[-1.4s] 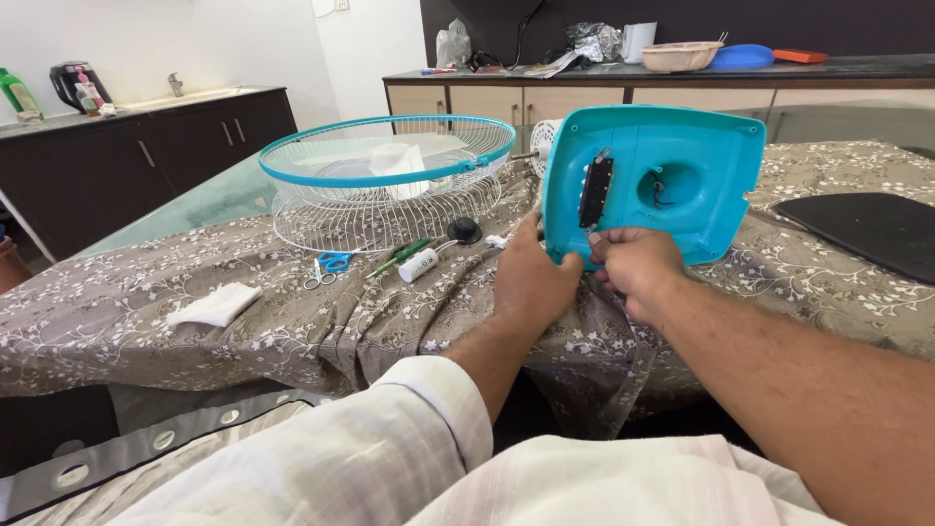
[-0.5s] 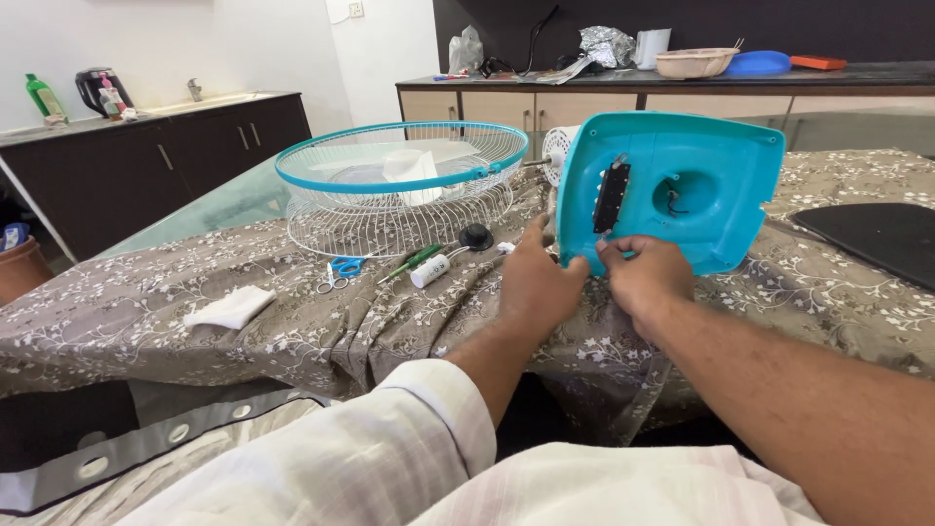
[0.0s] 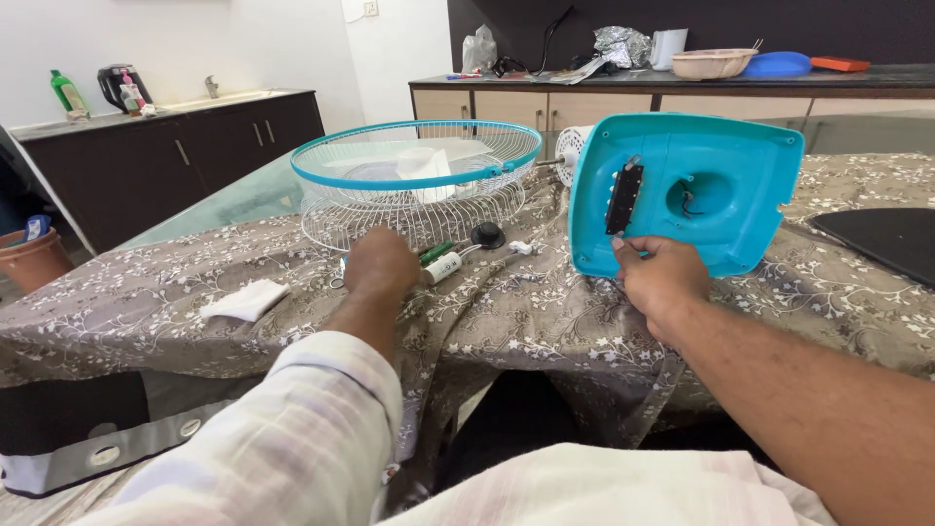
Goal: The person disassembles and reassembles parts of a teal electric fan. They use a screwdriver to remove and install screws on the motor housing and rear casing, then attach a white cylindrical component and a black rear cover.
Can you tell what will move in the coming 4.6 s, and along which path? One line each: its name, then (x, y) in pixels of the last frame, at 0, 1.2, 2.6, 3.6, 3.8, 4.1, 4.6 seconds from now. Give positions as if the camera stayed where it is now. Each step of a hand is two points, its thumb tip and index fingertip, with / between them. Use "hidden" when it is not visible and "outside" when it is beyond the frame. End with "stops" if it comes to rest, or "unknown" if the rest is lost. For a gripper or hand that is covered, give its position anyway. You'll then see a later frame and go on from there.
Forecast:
green-handled screwdriver: (432, 254) (482, 208) (639, 308) stops
left hand: (414, 257)/(394, 258) (461, 214)/(465, 205) (609, 246)/(571, 228) stops

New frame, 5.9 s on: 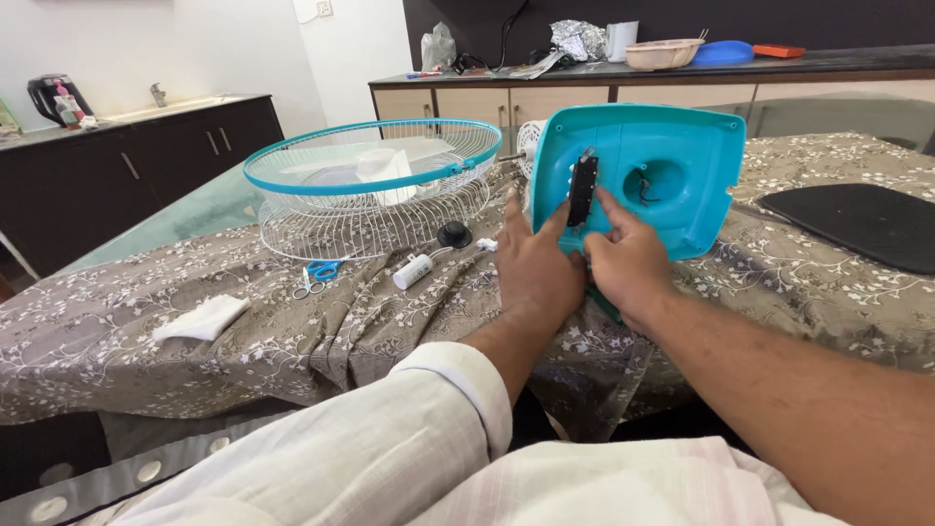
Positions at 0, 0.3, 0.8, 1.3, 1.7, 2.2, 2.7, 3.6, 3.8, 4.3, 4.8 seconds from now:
green-handled screwdriver: (603, 304) (603, 304) (603, 304) (603, 304) (603, 304) (603, 304) (603, 304) (603, 304) (603, 304) (627, 253) (618, 242)
left hand: (578, 259)/(562, 201) (575, 257)/(563, 197) (570, 244)/(501, 180) (569, 247)/(499, 198) (568, 247)/(506, 198) (567, 243)/(510, 199) (568, 236)/(532, 209) stops
right hand: (591, 241)/(598, 187) (589, 241)/(597, 187) (581, 233)/(584, 233) (586, 237)/(581, 231) (581, 239)/(581, 231) (578, 237)/(585, 233) (582, 235)/(577, 236) (588, 236)/(585, 239) (592, 276)/(597, 271) (634, 270)/(649, 272) (624, 251)/(636, 263)

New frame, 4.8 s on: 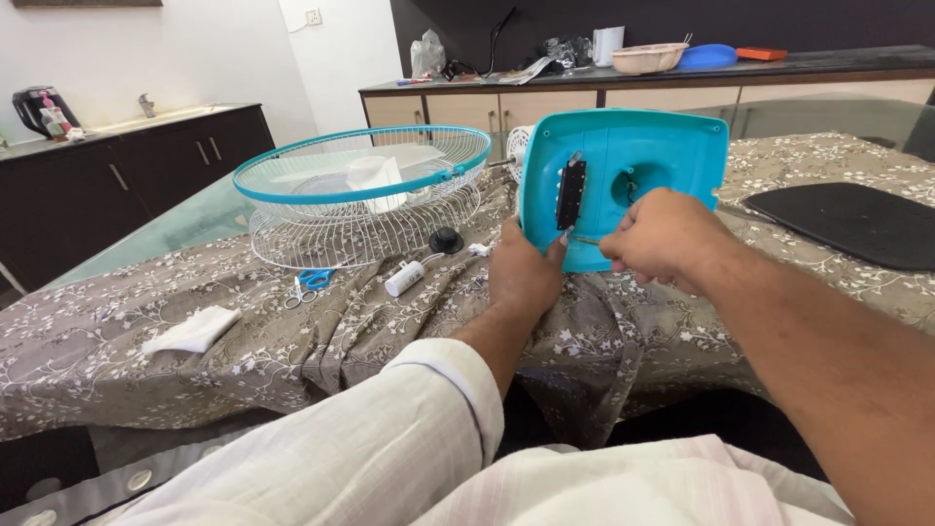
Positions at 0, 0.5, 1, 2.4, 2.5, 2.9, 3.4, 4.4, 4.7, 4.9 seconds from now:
green-handled screwdriver: (605, 245) (605, 249) (598, 262) (593, 271) (591, 269) (596, 272) (596, 269) (586, 264) (593, 269) (596, 272)
right hand: (611, 254)/(623, 266) (605, 246)/(611, 262) (603, 255)/(594, 274) (589, 257)/(577, 269) (584, 252)/(582, 270) (590, 257)/(589, 261) (585, 256)/(590, 266) (587, 255)/(568, 266) (582, 256)/(587, 266) (593, 258)/(591, 272)

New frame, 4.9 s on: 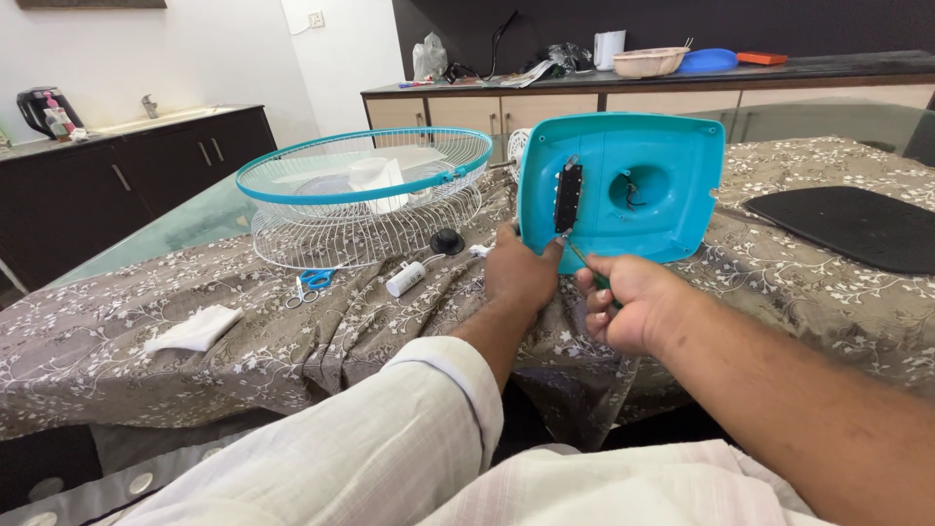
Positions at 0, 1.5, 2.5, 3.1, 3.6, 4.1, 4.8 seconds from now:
right hand: (593, 259)/(591, 273) (585, 254)/(593, 268) (584, 253)/(581, 264) (590, 256)/(582, 264) (579, 256)/(587, 266) (591, 251)/(568, 259) (593, 256)/(576, 261)

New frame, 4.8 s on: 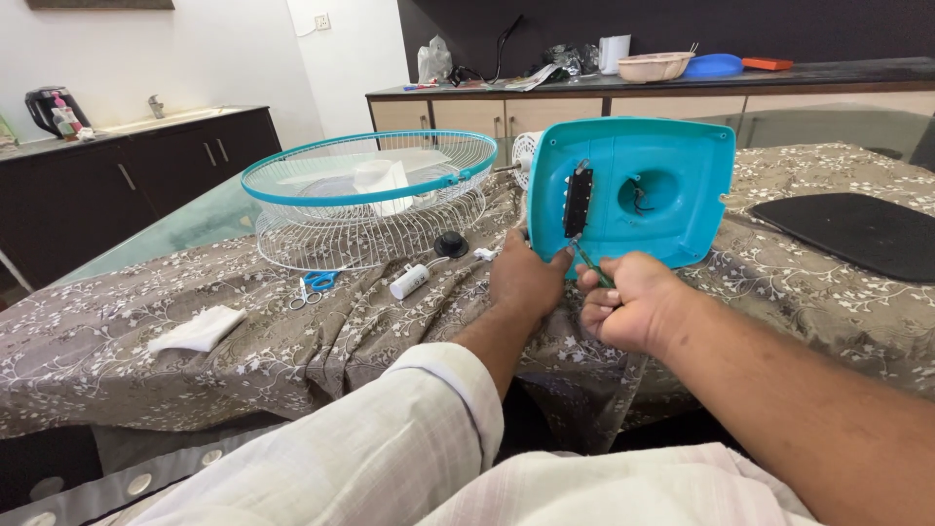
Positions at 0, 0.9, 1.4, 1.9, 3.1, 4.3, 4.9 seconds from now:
green-handled screwdriver: (598, 272) (591, 268) (595, 268) (596, 271) (642, 238) (640, 278) hidden
small metal screw: hidden hidden hidden hidden hidden (465, 277) (549, 206)
left hand: (569, 252)/(526, 234) (569, 252)/(524, 234) (568, 253)/(523, 235) (568, 253)/(523, 236) (554, 243)/(493, 214) (463, 286)/(459, 283) (544, 212)/(534, 213)
right hand: (599, 259)/(582, 265) (585, 251)/(590, 262) (597, 248)/(584, 264) (593, 260)/(578, 258) (637, 246)/(645, 242) (637, 289)/(647, 271) (609, 242)/(620, 233)

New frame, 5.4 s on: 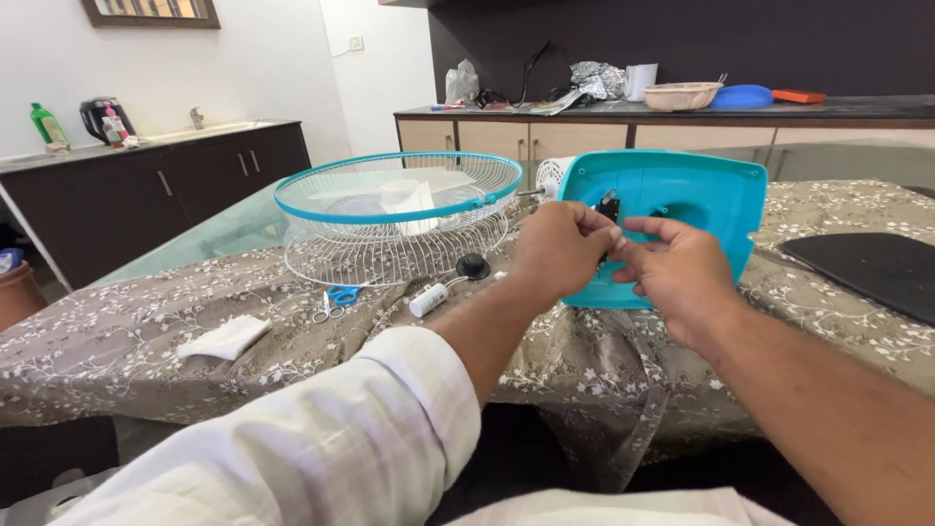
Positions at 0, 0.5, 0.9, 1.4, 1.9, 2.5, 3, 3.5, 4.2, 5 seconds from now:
green-handled screwdriver: hidden (669, 283) (669, 283) (669, 283) (669, 283) (669, 283) (669, 283) (669, 283) (689, 309) (671, 231)
small metal screw: (618, 237) (639, 206) (622, 199) (609, 199) (599, 201) (598, 202) (595, 203) (613, 195) hidden hidden
left hand: (617, 232)/(608, 235) (635, 203)/(620, 215) (616, 221)/(556, 152) (616, 219)/(563, 154) (614, 226)/(561, 161) (610, 227)/(555, 163) (609, 229)/(557, 162) (596, 241)/(543, 177) (624, 216)/(605, 144) (602, 201)/(594, 149)
right hand: (616, 239)/(622, 229) (624, 205)/(619, 215) (622, 197)/(623, 199) (609, 202)/(608, 200) (600, 202)/(604, 208) (598, 201)/(599, 199) (600, 202)/(610, 204) (629, 220)/(640, 236) (686, 329)/(695, 327) (642, 241)/(646, 219)

